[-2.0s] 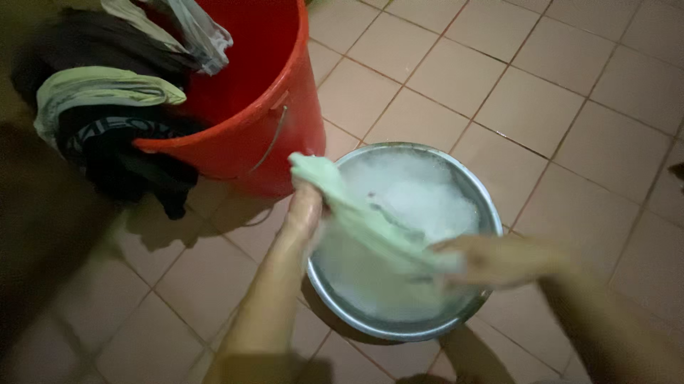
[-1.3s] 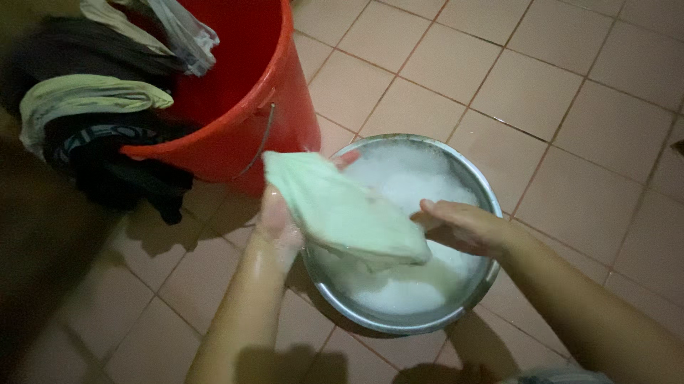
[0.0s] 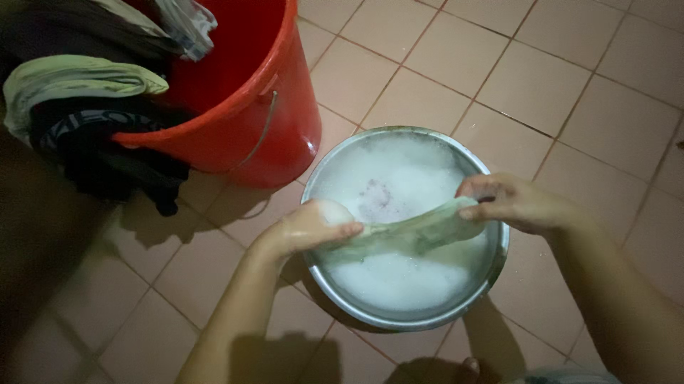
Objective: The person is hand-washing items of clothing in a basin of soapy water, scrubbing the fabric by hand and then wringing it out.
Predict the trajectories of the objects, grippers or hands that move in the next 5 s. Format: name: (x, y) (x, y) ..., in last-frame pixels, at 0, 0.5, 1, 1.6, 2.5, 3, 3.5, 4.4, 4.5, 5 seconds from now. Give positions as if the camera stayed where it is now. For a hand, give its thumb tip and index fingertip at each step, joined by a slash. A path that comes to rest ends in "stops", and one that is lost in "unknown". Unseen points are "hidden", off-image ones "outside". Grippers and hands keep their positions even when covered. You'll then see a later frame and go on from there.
pale green garment: (406, 235) (390, 228) (414, 227) (397, 232) (401, 227) (405, 228) (412, 216) (405, 230) (391, 248) (398, 234)
left hand: (357, 224)/(352, 229) (309, 186)/(317, 182) (396, 240)/(402, 208) (349, 205)/(359, 201) (399, 202)/(402, 192) (384, 234)/(376, 232) (388, 214)/(395, 213) (392, 243)/(391, 243) (380, 249)/(374, 247) (396, 200)/(406, 203)
right hand: (466, 218)/(461, 212) (457, 238)/(468, 240) (439, 244)/(409, 215) (462, 266)/(458, 256) (419, 224)/(410, 206) (425, 233)/(421, 222) (428, 196)/(423, 198) (411, 212)/(414, 224) (415, 238)/(415, 242) (404, 228)/(395, 209)

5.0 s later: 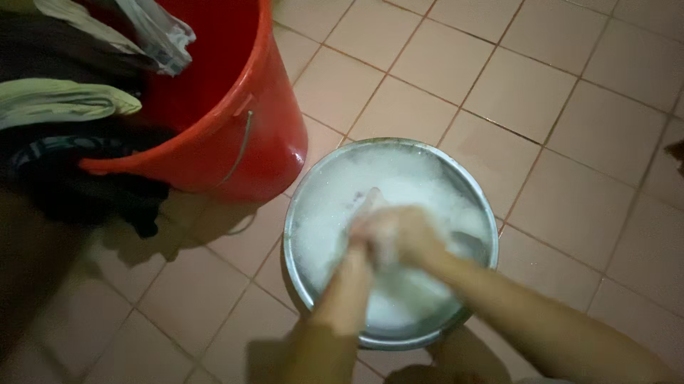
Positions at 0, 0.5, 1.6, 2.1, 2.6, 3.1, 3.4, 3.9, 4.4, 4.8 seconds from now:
pale green garment: (385, 245) (390, 258) (399, 241) (395, 258) (413, 222) (390, 235) (391, 229) (414, 249) (398, 256) (390, 252)
left hand: (382, 210)/(392, 212) (401, 224)/(413, 229) (406, 225)/(417, 236) (408, 238)/(409, 247) (385, 206)/(393, 222) (401, 196)/(418, 206) (405, 197)/(419, 206) (377, 247)/(376, 252) (400, 222)/(418, 226) (373, 250)/(372, 249)
right hand: (391, 239)/(381, 220) (398, 228)/(402, 226) (382, 216)/(387, 215) (388, 229)/(393, 242) (430, 191)/(412, 199) (377, 220)/(385, 220) (386, 200)/(392, 211) (427, 239)/(421, 240) (386, 234)/(395, 224) (403, 253)/(415, 237)

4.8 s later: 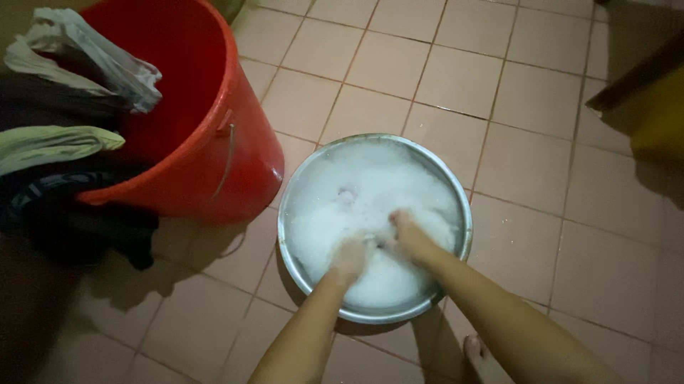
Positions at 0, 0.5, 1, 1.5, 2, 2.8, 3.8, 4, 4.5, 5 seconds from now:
pale green garment: (377, 242) (381, 225) (384, 244) (374, 240) (388, 217) (361, 243) (359, 247) (376, 250) (378, 250) (377, 227)
left hand: (362, 245)/(360, 244) (360, 189)/(367, 195) (369, 201)/(384, 208) (371, 245)/(360, 247) (350, 195)/(357, 205) (363, 211)/(376, 214) (365, 213)/(377, 210) (367, 217)/(379, 215) (355, 244)/(349, 239) (369, 229)/(366, 214)
right hand: (389, 238)/(396, 222) (385, 199)/(389, 183) (356, 213)/(366, 219) (383, 234)/(388, 232) (411, 177)/(403, 190) (358, 219)/(366, 233) (352, 226)/(358, 222) (361, 219)/(367, 221) (392, 234)/(404, 239) (340, 234)/(351, 236)

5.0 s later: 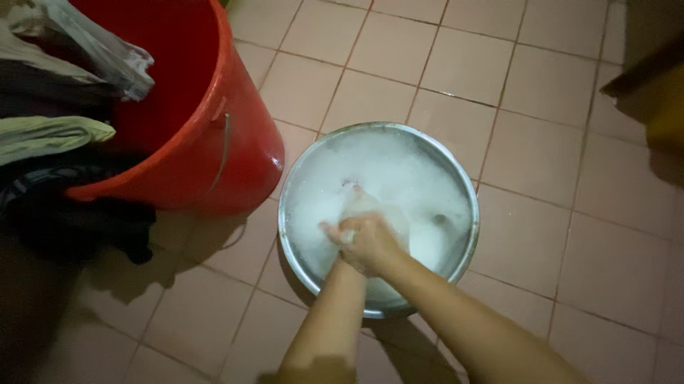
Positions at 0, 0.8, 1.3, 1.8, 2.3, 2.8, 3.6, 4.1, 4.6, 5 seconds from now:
pale green garment: (379, 222) (387, 248) (372, 225) (384, 247) (379, 246) (390, 247) (376, 245) (375, 256) (387, 239) (386, 246)
left hand: (371, 223)/(367, 207) (376, 235)/(369, 234) (363, 198)/(379, 199) (373, 209)/(390, 212) (354, 232)/(346, 233) (380, 213)/(399, 215) (365, 232)/(355, 237) (355, 224)/(385, 227) (383, 213)/(398, 220) (368, 242)/(362, 239)
right hand: (340, 230)/(351, 232) (392, 224)/(398, 228) (353, 222)/(361, 213) (360, 219)/(366, 225) (409, 221)/(406, 219) (374, 208)/(373, 216) (393, 229)/(399, 229) (356, 219)/(368, 222) (373, 217)/(381, 231) (406, 225)/(407, 223)

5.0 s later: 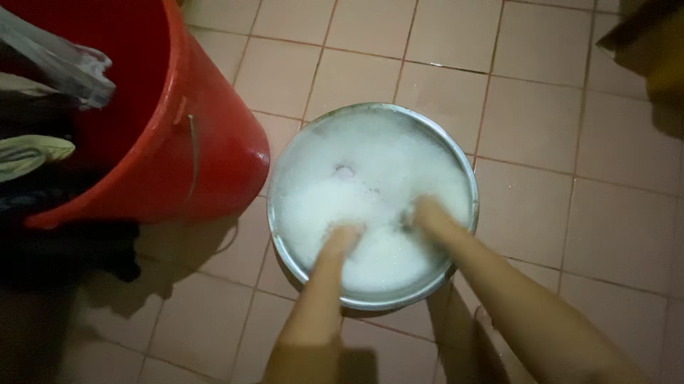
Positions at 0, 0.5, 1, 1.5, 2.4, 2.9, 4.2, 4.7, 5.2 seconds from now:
pale green garment: (383, 230) (375, 235) (365, 239) (399, 204) (376, 226) (376, 192) (387, 194) (379, 223) (376, 229)
left hand: (364, 228)/(358, 225) (371, 196)/(385, 195) (371, 203)/(386, 207) (365, 210)/(371, 218) (376, 208)/(384, 212) (357, 198)/(361, 196) (349, 199)/(359, 208) (366, 199)/(384, 203) (378, 228)/(370, 233)
right hand: (401, 208)/(402, 205) (345, 203)/(360, 199) (355, 224)/(372, 205) (416, 186)/(415, 180) (375, 206)/(384, 210) (388, 185)/(388, 177) (413, 170)/(406, 172) (362, 199)/(366, 204) (387, 224)/(384, 209)

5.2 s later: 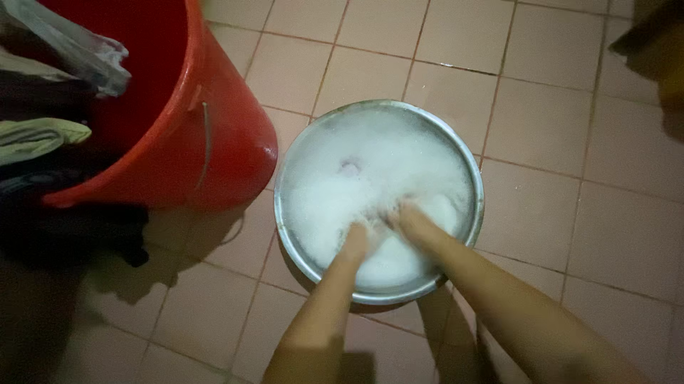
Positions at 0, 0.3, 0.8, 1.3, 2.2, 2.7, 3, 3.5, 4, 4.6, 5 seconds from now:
pale green garment: (379, 226) (399, 196) (380, 222) (387, 225) (360, 229) (380, 231) (390, 191) (371, 221) (382, 233) (378, 205) (364, 213)
left hand: (382, 225)/(374, 230) (357, 202)/(364, 208) (365, 196)/(388, 199) (379, 203)/(376, 211) (358, 194)/(377, 198) (378, 219)/(365, 224) (349, 188)/(359, 191) (359, 195)/(377, 192) (379, 223)/(371, 221) (374, 177)/(380, 178) (366, 172)/(388, 174)
right hand: (391, 222)/(388, 206) (418, 187)/(418, 171) (370, 196)/(373, 182) (394, 211)/(393, 201) (353, 214)/(360, 209) (401, 205)/(399, 200) (420, 172)/(411, 161) (347, 210)/(359, 211) (379, 219)/(381, 213) (393, 178)/(389, 187) (358, 189)/(364, 190)

